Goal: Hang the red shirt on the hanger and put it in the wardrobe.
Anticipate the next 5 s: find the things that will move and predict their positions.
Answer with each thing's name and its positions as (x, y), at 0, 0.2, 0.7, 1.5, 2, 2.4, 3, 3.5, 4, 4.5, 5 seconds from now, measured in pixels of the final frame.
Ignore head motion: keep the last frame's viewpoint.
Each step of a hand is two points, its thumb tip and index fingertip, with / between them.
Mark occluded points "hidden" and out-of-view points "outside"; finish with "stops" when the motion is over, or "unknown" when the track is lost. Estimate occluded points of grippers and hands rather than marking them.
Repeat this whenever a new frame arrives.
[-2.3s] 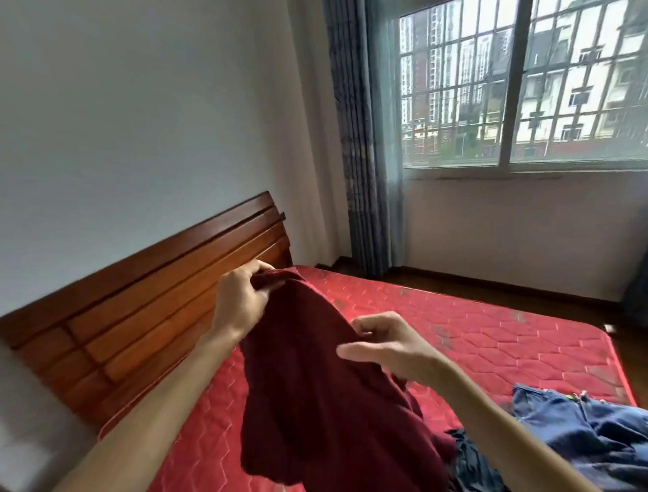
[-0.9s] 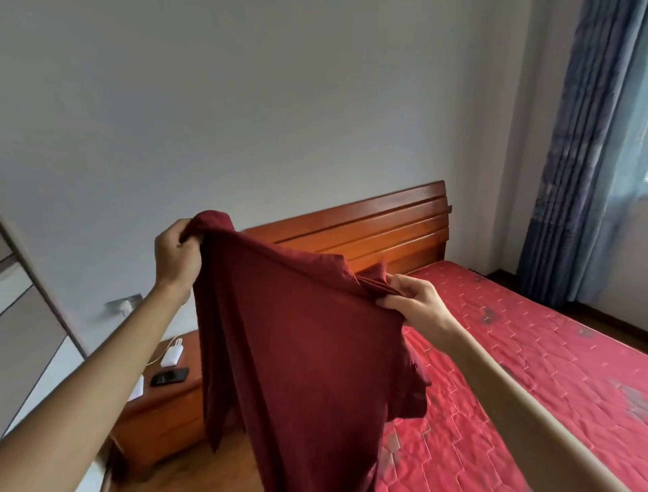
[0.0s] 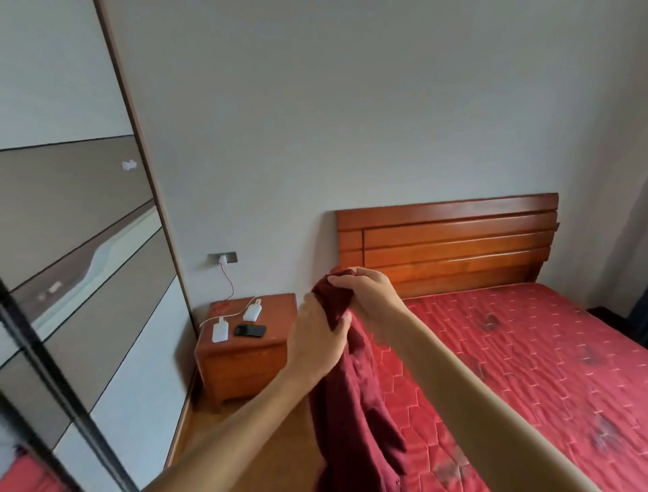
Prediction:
red shirt: (352, 406) (346, 400) (275, 368) (281, 310) (240, 328) (111, 327) outside outside outside outside outside
left hand: (349, 311)/(329, 300) (323, 300)/(329, 307) (292, 266)/(293, 281) (248, 284)/(246, 264) (141, 316)/(165, 287) (16, 313)/(42, 312) outside outside outside outside unknown
right hand: (330, 286)/(334, 283) (327, 282)/(333, 272) (299, 303)/(287, 304) (261, 216)/(262, 225) (216, 278)/(207, 272) (57, 249)/(56, 251) outside outside outside outside outside

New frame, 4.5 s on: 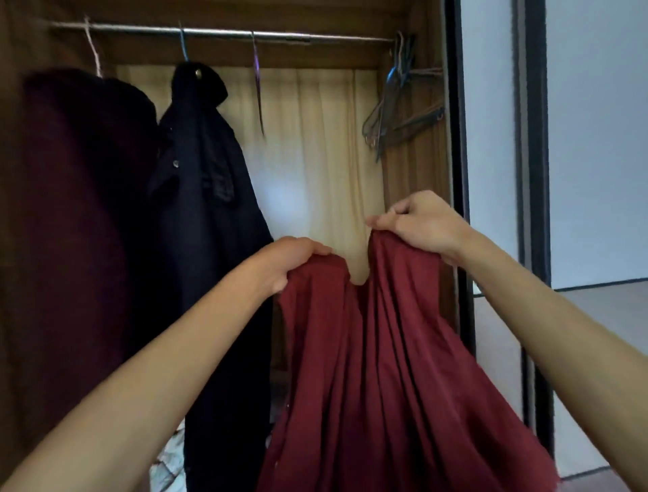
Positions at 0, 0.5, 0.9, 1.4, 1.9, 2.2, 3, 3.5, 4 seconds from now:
red shirt: (385, 380) (307, 291) (284, 262) (254, 278) (292, 390) outside outside outside outside
purple hanger: (258, 86) (258, 86) (258, 86) (292, 53) (297, 233) (364, 372) outside outside outside
left hand: (333, 255)/(327, 263) (267, 197)/(276, 196) (236, 175)/(252, 169) (224, 194)/(243, 185) (294, 278)/(314, 301) (339, 394)/(356, 391) outside outside outside
right hand: (367, 220)/(392, 239) (306, 137)/(301, 167) (244, 41)/(248, 59) (258, 70)/(250, 104) (349, 314)/(332, 370) outside/(388, 473) outside outside outside

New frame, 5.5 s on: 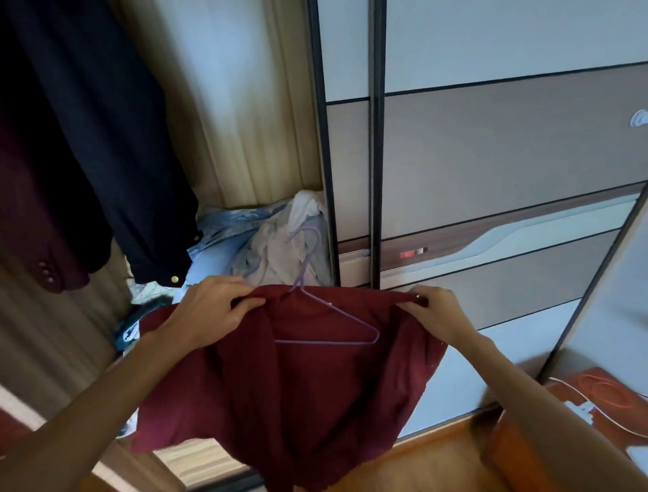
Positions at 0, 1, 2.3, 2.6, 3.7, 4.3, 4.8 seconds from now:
red shirt: (299, 375) (294, 323) (177, 119) (181, 61) outside (111, 6) (19, 14)
purple hanger: (302, 304) (238, 212) outside outside outside outside outside
left hand: (263, 296)/(251, 303) (225, 237)/(228, 249) (135, 24)/(124, 9) outside outside outside (105, 80)/(103, 55)
right hand: (399, 302)/(400, 304) (361, 226)/(364, 240) outside/(201, 9) outside outside outside (126, 29)/(137, 48)

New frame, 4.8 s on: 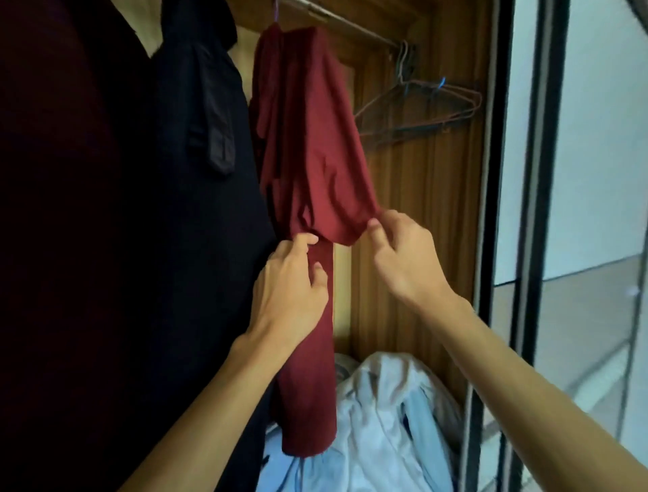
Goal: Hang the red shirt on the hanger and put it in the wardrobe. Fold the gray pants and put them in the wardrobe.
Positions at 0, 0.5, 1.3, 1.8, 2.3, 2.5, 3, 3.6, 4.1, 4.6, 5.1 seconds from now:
red shirt: (309, 203) (350, 299) hidden hidden hidden hidden hidden hidden hidden hidden hidden
left hand: (318, 262)/(317, 236) outside unknown
right hand: (374, 220)/(370, 235) outside/(558, 463) unknown

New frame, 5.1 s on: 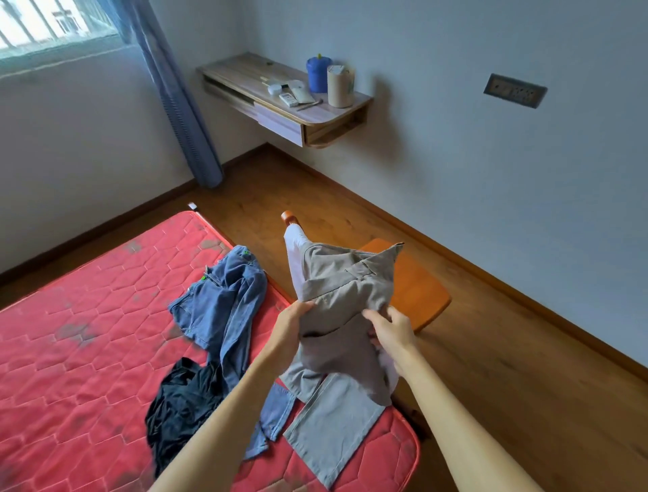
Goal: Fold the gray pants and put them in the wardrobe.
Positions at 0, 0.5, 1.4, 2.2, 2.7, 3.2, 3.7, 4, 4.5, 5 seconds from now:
gray pants: (339, 335) (182, 348) outside outside hidden outside outside outside outside outside
left hand: (319, 305)/(323, 307) outside/(5, 266) unknown
right hand: (365, 310)/(365, 316) (288, 286)/(334, 248) unknown

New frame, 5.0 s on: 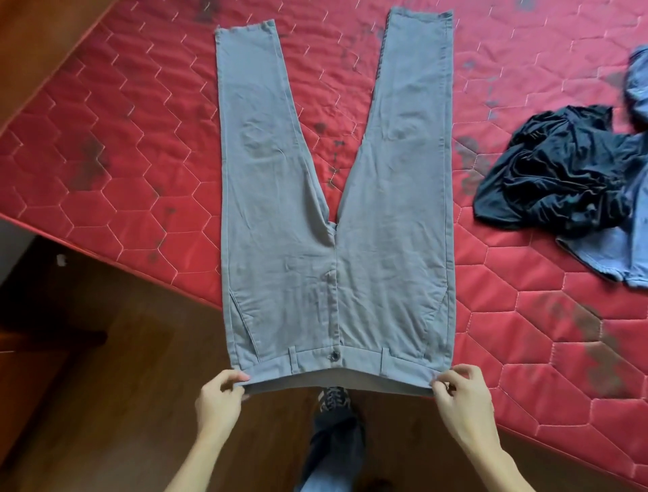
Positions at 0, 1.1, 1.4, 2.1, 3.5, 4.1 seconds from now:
gray pants: (334, 235) (263, 235) (253, 225) (268, 219) (283, 189) (285, 141)
left hand: (237, 392)/(249, 382) (240, 380)/(244, 362) (229, 380)/(240, 364) (223, 374)/(226, 380) (267, 217)/(249, 204) (304, 140)/(305, 147)
right hand: (436, 387)/(431, 389) (246, 313)/(240, 275) (217, 371)/(219, 354) (297, 408)/(317, 373) (320, 218)/(319, 224) (304, 148)/(309, 155)

